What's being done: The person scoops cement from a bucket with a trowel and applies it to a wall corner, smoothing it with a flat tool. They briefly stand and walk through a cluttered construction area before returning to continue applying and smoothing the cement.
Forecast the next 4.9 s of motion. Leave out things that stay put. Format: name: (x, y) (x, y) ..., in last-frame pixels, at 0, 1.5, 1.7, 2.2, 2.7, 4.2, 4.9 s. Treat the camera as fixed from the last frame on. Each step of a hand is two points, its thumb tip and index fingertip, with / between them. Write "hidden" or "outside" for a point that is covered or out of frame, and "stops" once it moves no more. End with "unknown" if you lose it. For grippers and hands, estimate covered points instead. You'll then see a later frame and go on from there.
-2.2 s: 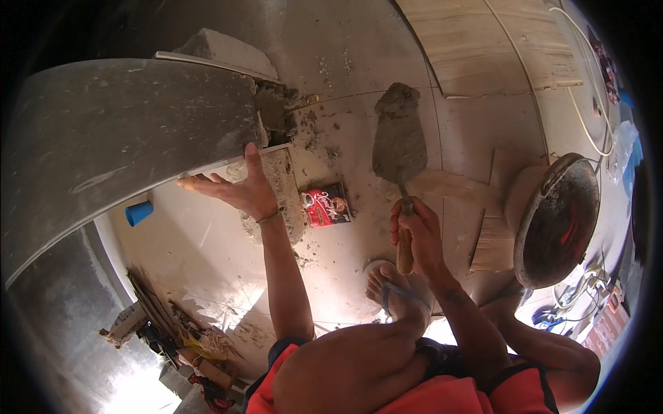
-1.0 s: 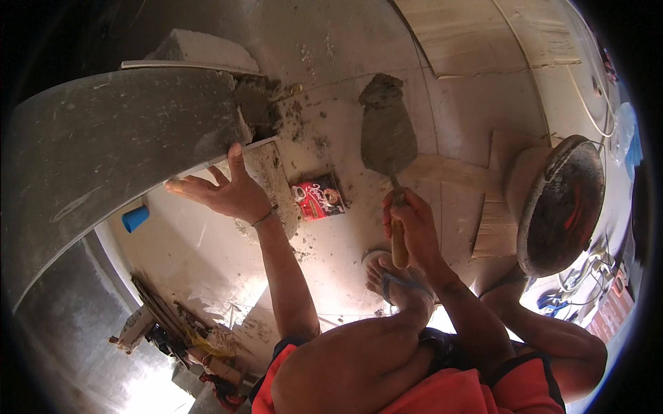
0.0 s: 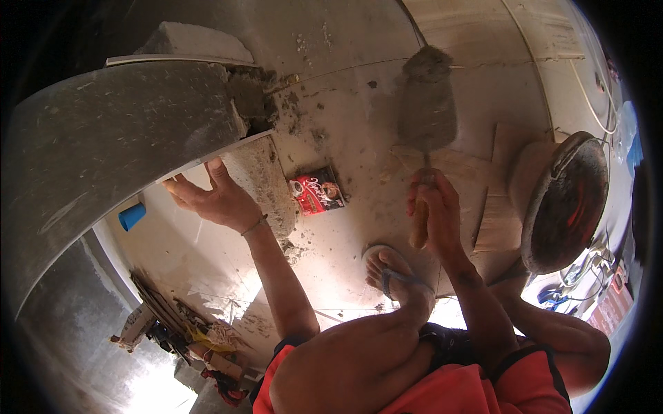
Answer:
wooden-handled trowel: (427, 129) (306, 180) (295, 161) (377, 234) (578, 217) (337, 140) (294, 166)
left hand: (214, 155)/(166, 174) (214, 156)/(177, 166) (214, 157)/(177, 168) (216, 162)/(180, 172) (210, 154)/(188, 160) (215, 153)/(171, 172) (214, 155)/(171, 168)
right hand: (422, 190)/(415, 183) (338, 185)/(346, 213) (322, 153)/(325, 179) (433, 269)/(437, 278) (580, 274)/(586, 267) (347, 207)/(344, 202) (321, 176)/(319, 199)

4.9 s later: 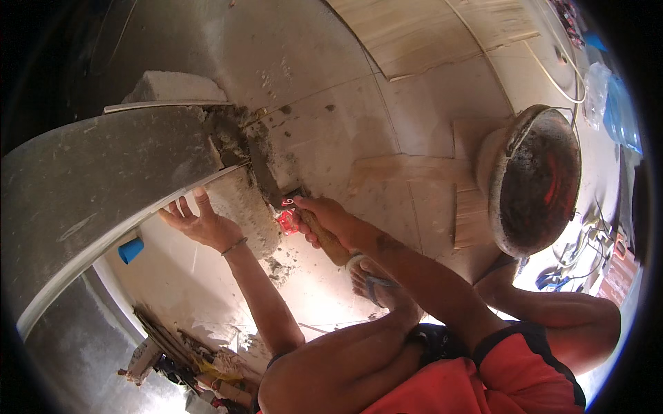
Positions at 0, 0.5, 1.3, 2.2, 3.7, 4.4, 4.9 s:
wooden-handled trowel: (271, 191) (265, 187) (255, 179) (232, 184) (540, 219) (404, 195) (389, 182)
left hand: (198, 187)/(162, 201) (198, 187)/(161, 205) (198, 188)/(163, 198) (197, 187)/(164, 197) (465, 216)/(472, 179) (161, 107)/(156, 103) (164, 102)/(155, 99)
right hand: (297, 198)/(298, 219) (291, 182)/(296, 205) (266, 175)/(270, 199) (259, 206)/(268, 233) (561, 267)/(564, 271) (445, 271)/(446, 268) (423, 247)/(422, 246)

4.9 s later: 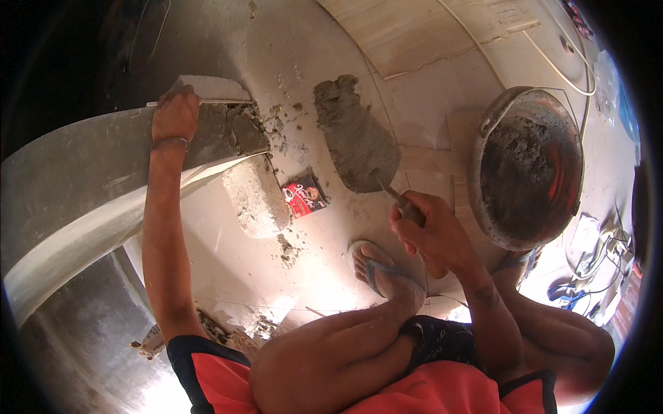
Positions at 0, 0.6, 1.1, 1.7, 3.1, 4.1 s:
wooden-handled trowel: (368, 164) (371, 157) (297, 150) (281, 139) (267, 148) (256, 141)
right hand: (400, 224)/(401, 225) (395, 212)/(399, 217) (311, 189)/(316, 197) (284, 174)/(292, 164) (283, 146)/(282, 158) (275, 149)/(275, 166)

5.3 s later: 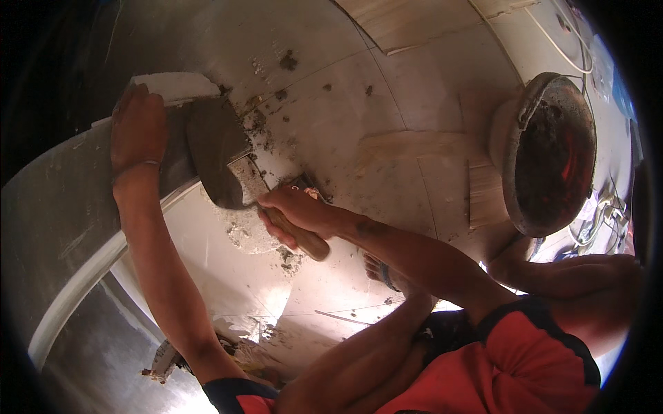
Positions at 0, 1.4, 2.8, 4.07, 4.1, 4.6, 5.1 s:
wooden-handled trowel: (226, 176) (553, 184) hidden hidden hidden hidden hidden
cement-crusted bucket: (546, 153) (546, 153) outside outside stops
grey angular concrete block: (176, 86) (176, 86) (176, 86) (176, 86) (176, 86) (152, 109) (150, 98)
left hand: (150, 107)/(150, 104) (130, 98)/(124, 92) outside (129, 134)/(111, 153) (128, 139)/(111, 159) (126, 139)/(112, 151) (124, 140)/(110, 146)
right hand: (263, 199)/(271, 221) (594, 207)/(596, 179) unknown

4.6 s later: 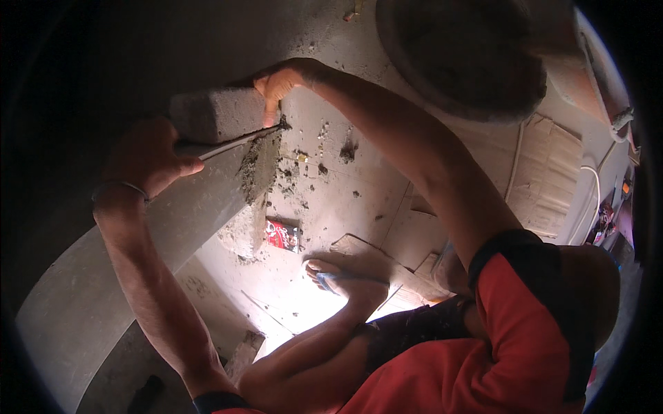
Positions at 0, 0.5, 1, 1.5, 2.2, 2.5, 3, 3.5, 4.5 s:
left hand: (194, 169)/(169, 155) (191, 169)/(167, 145) (189, 173)/(164, 155) (201, 149)/(172, 131) (258, 235)/(226, 220) (258, 220)/(219, 204) (303, 249)/(294, 239) (259, 221)/(213, 218) (257, 192)/(193, 192)
right hand: (273, 130)/(264, 96) (259, 130)/(256, 102) (257, 136)/(252, 112) (268, 125)/(241, 83) (310, 85)/(307, 76) (315, 86)/(310, 77) (344, 104)/(331, 98) (348, 143)/(340, 139) (379, 171)/(375, 164)

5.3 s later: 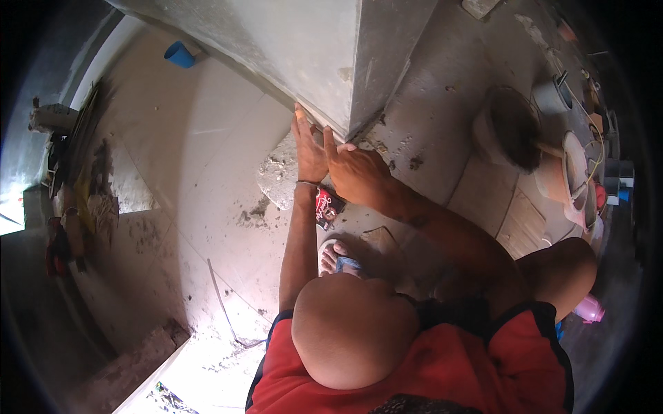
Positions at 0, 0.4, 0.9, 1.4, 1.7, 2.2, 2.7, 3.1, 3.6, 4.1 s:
whitish rough concrete block: (283, 173) (292, 158) (294, 160) (295, 159) (292, 169) (292, 169) (292, 169) (292, 169) hidden hidden
left hand: (352, 148)/(298, 105) (323, 186)/(294, 130) (319, 179)/(297, 131) (327, 177)/(294, 131) (342, 194)/(303, 168) (367, 229)/(361, 188) (352, 239)/(340, 189) (383, 260)/(381, 247) outside/(510, 400) (341, 371)/(308, 343)
right hand: (339, 172)/(334, 129) (341, 175)/(336, 129) (345, 177)/(337, 128) (376, 230)/(361, 212) (462, 218)/(439, 194) (494, 205)/(490, 199) (458, 252)/(451, 247) (505, 238)/(494, 232) outside unknown

